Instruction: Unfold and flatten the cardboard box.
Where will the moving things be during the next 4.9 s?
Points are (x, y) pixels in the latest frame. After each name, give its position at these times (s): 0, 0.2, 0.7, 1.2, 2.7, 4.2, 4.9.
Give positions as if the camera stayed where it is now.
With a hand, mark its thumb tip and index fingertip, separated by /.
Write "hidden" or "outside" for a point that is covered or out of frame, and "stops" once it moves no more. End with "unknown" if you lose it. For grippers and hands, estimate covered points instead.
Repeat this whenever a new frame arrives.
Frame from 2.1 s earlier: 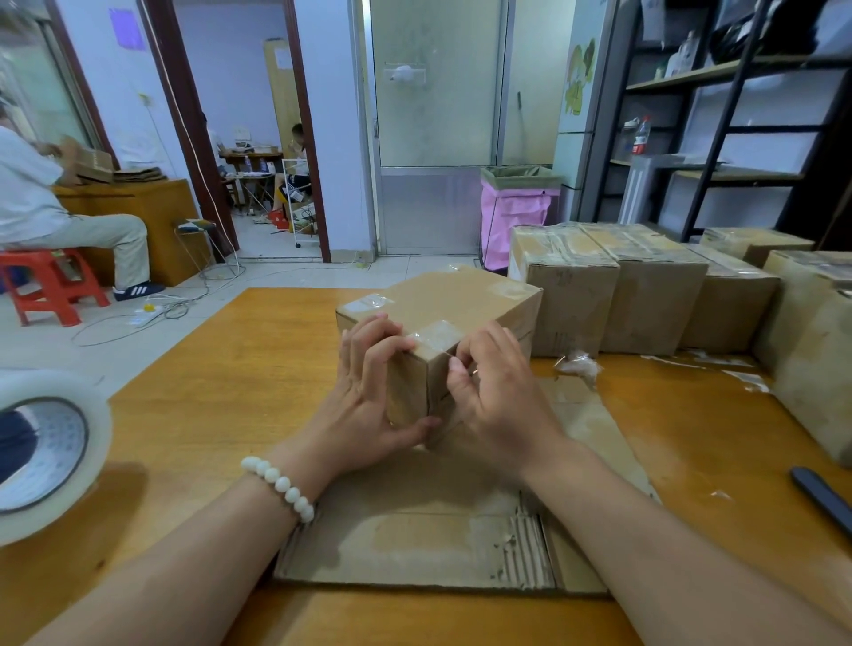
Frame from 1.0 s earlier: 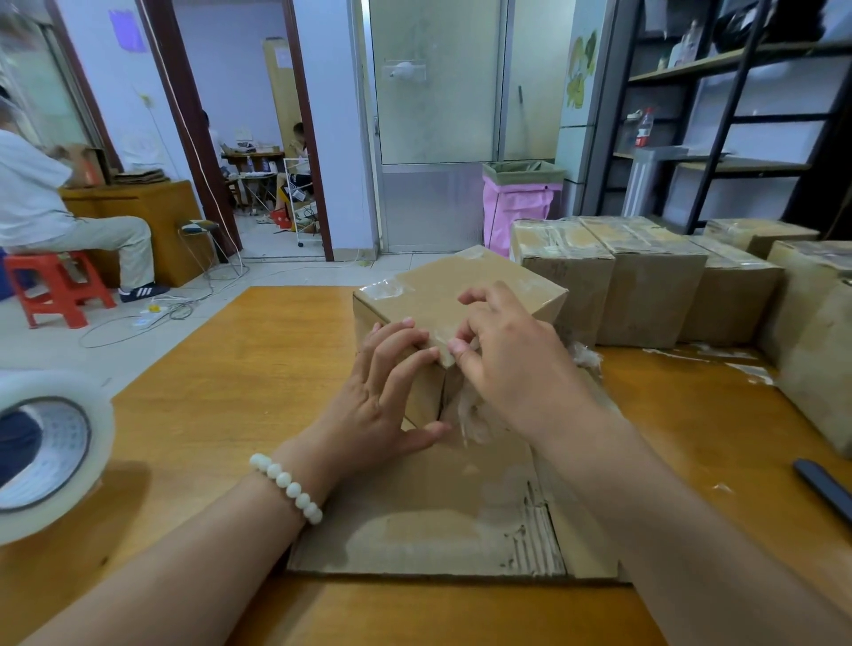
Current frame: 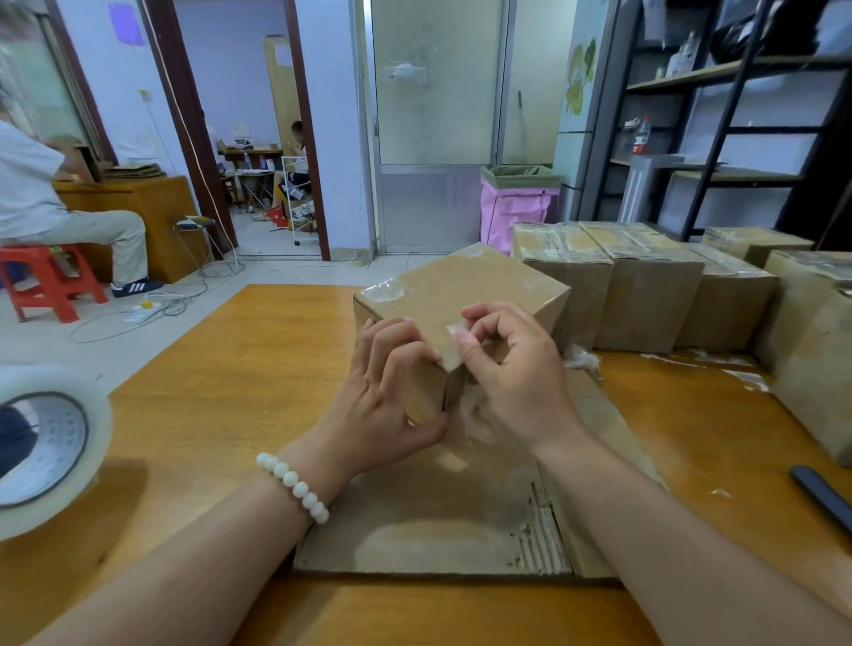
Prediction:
small brown cardboard box: (458, 328) (452, 333) (453, 345) (453, 343) (463, 346) stops
strip of clear packing tape: (466, 382) (457, 387) (435, 387) (442, 397) (452, 400) (441, 391) (455, 393)
left hand: (451, 405)/(431, 348) (437, 401)/(412, 352) (418, 395)/(398, 339) (436, 395)/(400, 339) (434, 389)/(407, 346) (429, 384)/(401, 341) (430, 387)/(400, 339)
right hand: (454, 330)/(468, 348) (451, 337)/(464, 356) (468, 323)/(469, 313) (449, 363)/(420, 320) (469, 345)/(452, 353) (437, 360)/(455, 385) (458, 370)/(457, 362)

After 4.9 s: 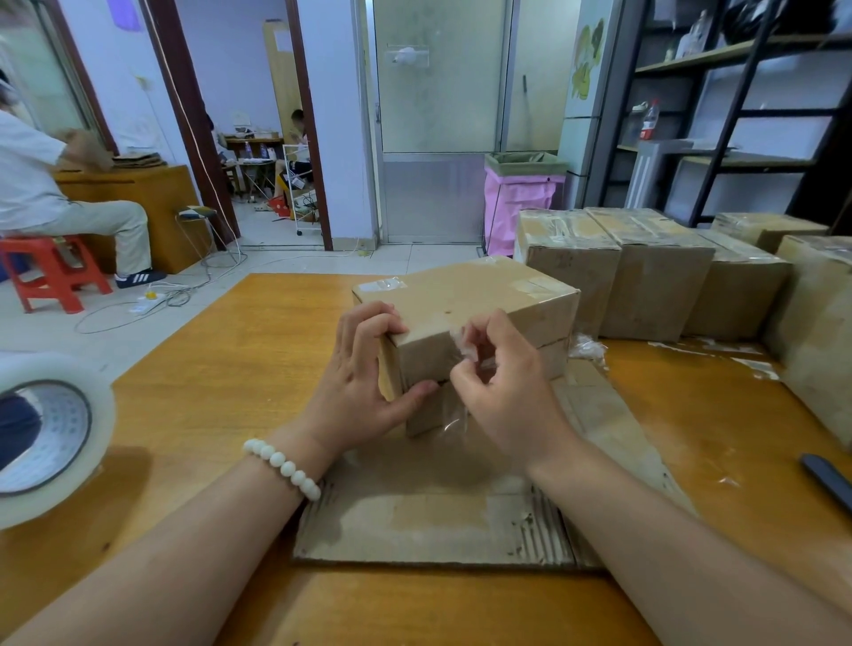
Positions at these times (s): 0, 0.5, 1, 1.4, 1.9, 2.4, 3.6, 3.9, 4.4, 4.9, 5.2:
strip of clear packing tape: (459, 381) (449, 386) (457, 377) (449, 382) (446, 385) (452, 390) (450, 391) (442, 389) (453, 393) (453, 399) (455, 400)
left hand: (435, 375)/(403, 327) (427, 375)/(400, 327) (422, 376)/(401, 324) (422, 374)/(400, 323) (421, 381)/(403, 325) (421, 380)/(402, 323) (418, 379)/(400, 321) stops
right hand: (463, 358)/(462, 350) (445, 342)/(451, 361) (452, 362)/(480, 382) (449, 364)/(463, 372) (436, 355)/(462, 376) (450, 372)/(477, 385) (439, 377)/(465, 392) (427, 361)/(468, 399) (425, 388)/(457, 414) (449, 387)/(462, 377) (460, 385)/(462, 365)

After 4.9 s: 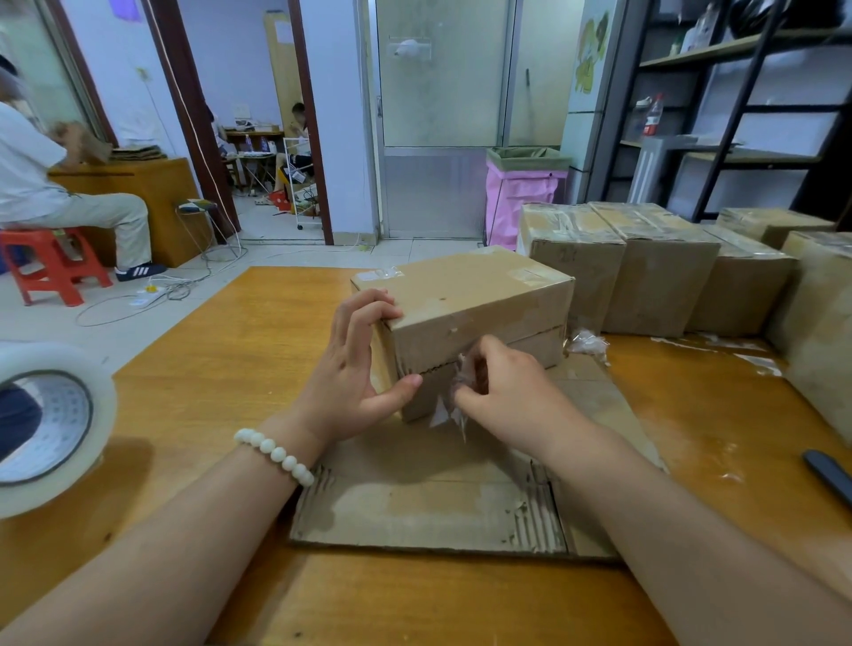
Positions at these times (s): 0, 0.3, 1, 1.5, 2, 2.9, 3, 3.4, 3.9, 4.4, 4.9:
strip of clear packing tape: (455, 393) (457, 393) (446, 397) (446, 397) (461, 379) (460, 374) (461, 372) (467, 372) (477, 358) (472, 361) (480, 353)
right hand: (451, 381)/(464, 370) (462, 378)/(464, 358) (454, 396)/(428, 364) (431, 409)/(462, 384) (460, 374)/(458, 369) (448, 358)/(465, 353) (457, 350)/(468, 352) (430, 379)/(475, 355) (465, 345)/(477, 352) (443, 353)/(491, 349) (474, 346)/(484, 370)

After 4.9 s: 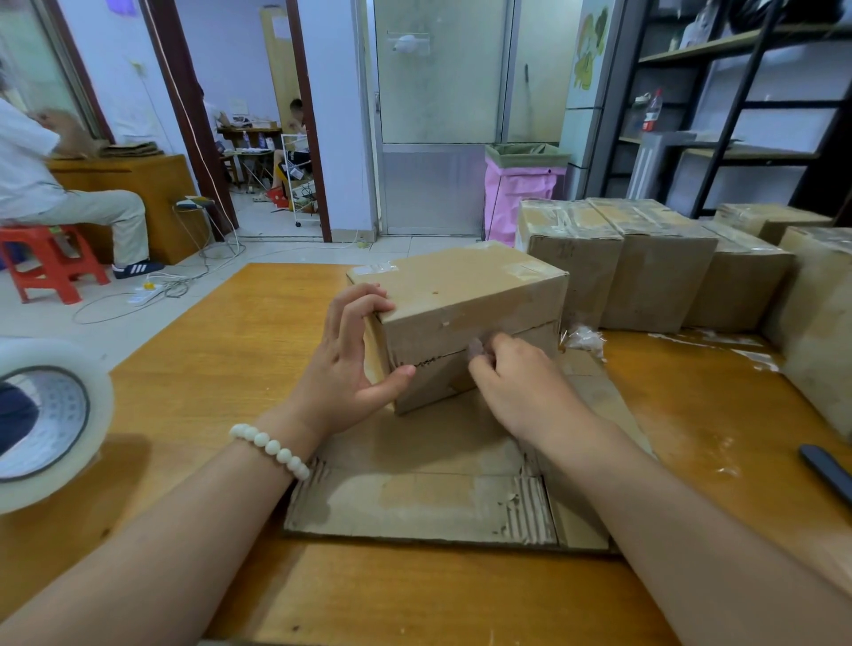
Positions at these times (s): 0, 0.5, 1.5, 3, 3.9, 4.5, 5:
strip of clear packing tape: (478, 349) (472, 348) (473, 353) (449, 362) (462, 349) (486, 342) (473, 348)
left hand: (411, 360)/(391, 305) (407, 358)/(387, 303) (403, 356)/(382, 301) (374, 319)/(363, 297) (380, 325)/(371, 302) (389, 326)/(375, 302) (390, 327)/(376, 302)
right hand: (472, 341)/(481, 365) (447, 345)/(481, 367) (456, 355)/(460, 329) (458, 370)/(433, 343) (441, 357)/(471, 356) (455, 347)/(502, 331) (466, 328)/(467, 343)

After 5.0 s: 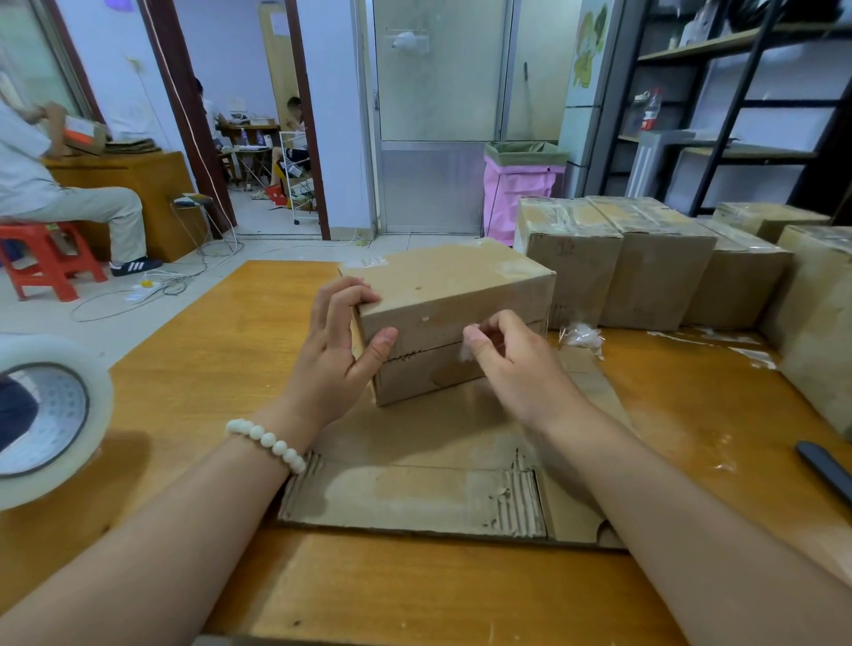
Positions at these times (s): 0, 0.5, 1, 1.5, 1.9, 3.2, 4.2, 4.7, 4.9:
small brown cardboard box: (449, 316) (448, 317) (450, 317) (443, 313) (444, 314) (446, 313) (427, 316) stops
strip of clear packing tape: (473, 345) (458, 350) (478, 347) (472, 344) (476, 342) (483, 347) (468, 360) (484, 367) (479, 366)
left hand: (390, 324)/(376, 299) (389, 327)/(378, 299) (389, 325)/(377, 298) (388, 325)/(375, 297) (388, 327)/(377, 298) (373, 317)/(380, 292) (390, 318)/(390, 294) stops
right hand: (466, 325)/(467, 340) (438, 355)/(471, 375) (472, 356)/(501, 375) (457, 353)/(480, 348) (458, 352)/(478, 352) (472, 348)/(489, 350) (470, 322)/(507, 352) (492, 328)/(498, 341) (495, 326)/(503, 347)

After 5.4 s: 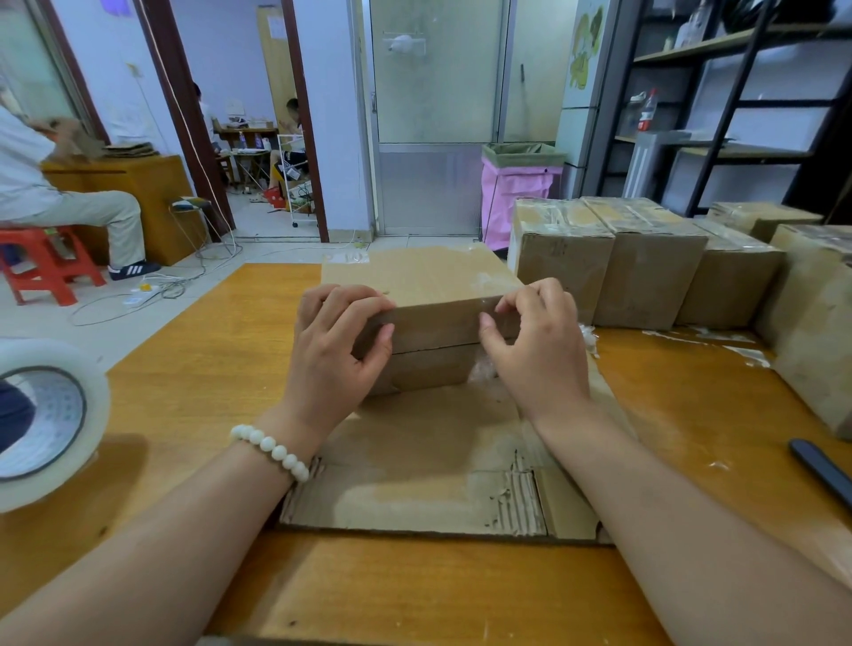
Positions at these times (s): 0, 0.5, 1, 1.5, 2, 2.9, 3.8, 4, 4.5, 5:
small brown cardboard box: (426, 316) (432, 316) (437, 315) (437, 315) (439, 314) (439, 308) (433, 303) (433, 302) (419, 307) (407, 317)
strip of clear packing tape: (483, 364) (479, 360) (479, 359) (481, 359) (484, 357) (495, 356) (484, 357) (483, 356) (465, 350) (437, 350)
left hand: (384, 316)/(386, 297) (405, 339)/(397, 298) (408, 349)/(397, 297) (409, 349)/(400, 298) (409, 349)/(403, 300) (411, 349)/(412, 310) (401, 332)/(398, 305) (404, 332)/(401, 303) (386, 315)/(388, 302) (385, 323)/(383, 278)
right hand: (487, 315)/(503, 317) (501, 313)/(505, 324) (480, 302)/(522, 294) (483, 310)/(508, 310) (511, 309)/(515, 316) (511, 286)/(516, 301) (490, 292)/(511, 298) (505, 287)/(512, 301) (521, 273)/(516, 282) (488, 294)/(481, 296)

